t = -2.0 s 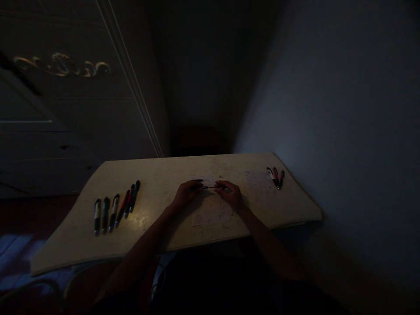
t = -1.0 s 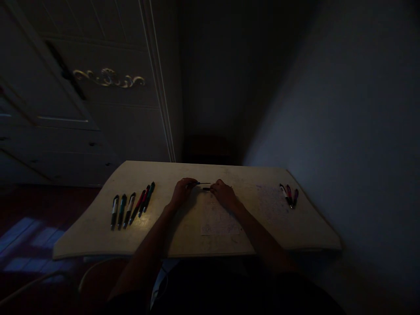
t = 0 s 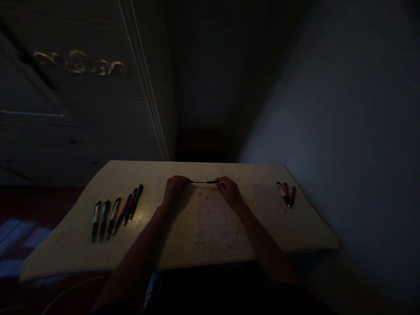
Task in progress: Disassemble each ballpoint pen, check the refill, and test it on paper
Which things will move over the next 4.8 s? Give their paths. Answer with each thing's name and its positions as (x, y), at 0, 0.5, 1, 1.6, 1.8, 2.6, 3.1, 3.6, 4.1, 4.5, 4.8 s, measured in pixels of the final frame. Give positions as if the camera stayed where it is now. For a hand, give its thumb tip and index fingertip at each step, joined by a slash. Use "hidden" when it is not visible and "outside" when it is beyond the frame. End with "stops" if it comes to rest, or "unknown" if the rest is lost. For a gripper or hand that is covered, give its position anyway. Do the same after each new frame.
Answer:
blue ballpoint pen: (193, 182) (199, 185) (202, 186) (203, 186) (202, 186) (202, 183) stops
left hand: (189, 183)/(192, 183) (192, 184)/(196, 185) (195, 187)/(199, 188) (197, 188)/(199, 187) (196, 188)/(198, 184) (194, 182)/(193, 181) (193, 180)/(192, 175) (190, 177)/(191, 180) (193, 179)/(194, 182) (195, 182)/(191, 170) (193, 179)/(192, 180)
right hand: (216, 183)/(213, 182) (212, 186)/(208, 185) (209, 187)/(206, 184) (209, 186)/(208, 188) (209, 186)/(208, 188) (211, 185)/(210, 185) (214, 182)/(212, 184) (211, 183)/(209, 181) stops

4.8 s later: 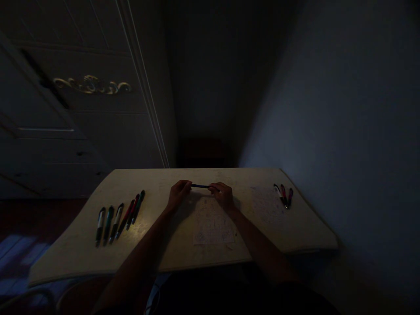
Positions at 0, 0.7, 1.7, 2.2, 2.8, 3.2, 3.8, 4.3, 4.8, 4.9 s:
right hand: (209, 187)/(207, 187) (209, 187)/(208, 187) (210, 187)/(208, 187) (210, 187)/(208, 187) (210, 187)/(208, 188) (210, 187)/(208, 188) (210, 187)/(208, 187) (211, 187)/(209, 189) (226, 177)/(225, 174) (224, 180)/(224, 179)

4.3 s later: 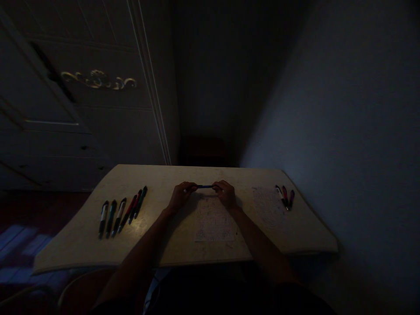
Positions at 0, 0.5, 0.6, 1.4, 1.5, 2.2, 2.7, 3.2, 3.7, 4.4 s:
left hand: (196, 187)/(196, 187) (192, 183)/(192, 182) (193, 183)/(193, 182) (192, 185)/(192, 182) (192, 185)/(192, 183) (195, 187)/(195, 183) (192, 181)/(192, 185) (190, 180)/(193, 182) (193, 182)/(191, 175) (190, 180)/(192, 184)
right hand: (213, 186)/(210, 187) (229, 176)/(227, 173) (226, 179)/(226, 178) (219, 185)/(218, 184) (218, 186)/(218, 184) (214, 186)/(215, 186) (217, 183)/(217, 183) stops

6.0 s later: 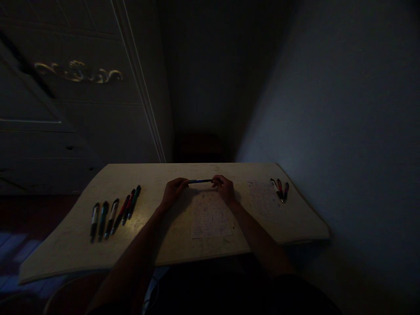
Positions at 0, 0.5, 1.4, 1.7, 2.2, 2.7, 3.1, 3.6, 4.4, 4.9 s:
blue ballpoint pen: (200, 181) (199, 180) (174, 196) (181, 191) (191, 198) (223, 173) (223, 178) (222, 181) stops
left hand: (189, 181)/(189, 184) (188, 179)/(188, 180) (164, 175)/(163, 176) (166, 172)/(171, 172) (189, 179)/(188, 176) (183, 173)/(186, 173) (196, 188)/(199, 187) (196, 189)/(197, 189) (196, 188)/(198, 188) (199, 194)/(201, 189)
right hand: (214, 180)/(213, 181) (212, 180)/(211, 180) (216, 176)/(213, 182) (212, 179)/(209, 183) (193, 199)/(192, 199) (214, 175)/(216, 177) (214, 177)/(214, 178) (213, 182)/(213, 183) stops

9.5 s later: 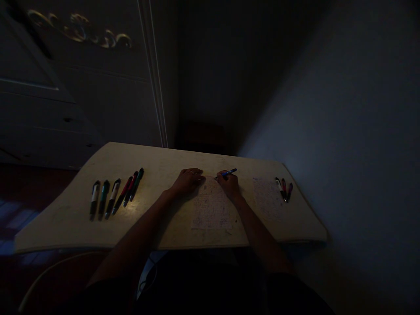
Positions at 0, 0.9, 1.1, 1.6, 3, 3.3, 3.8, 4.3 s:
left hand: (199, 182)/(205, 179) (203, 183)/(205, 179) (203, 184)/(204, 179) (203, 184)/(204, 179) (202, 180)/(206, 176) (191, 175)/(198, 171) (196, 177)/(197, 175) (191, 177)/(196, 176)
right hand: (218, 173)/(217, 177) (220, 172)/(219, 177) (221, 171)/(220, 176) (220, 172)/(219, 175) (220, 171)/(219, 171) (224, 171)/(222, 167) (226, 170)/(228, 159) (221, 170)/(219, 172)

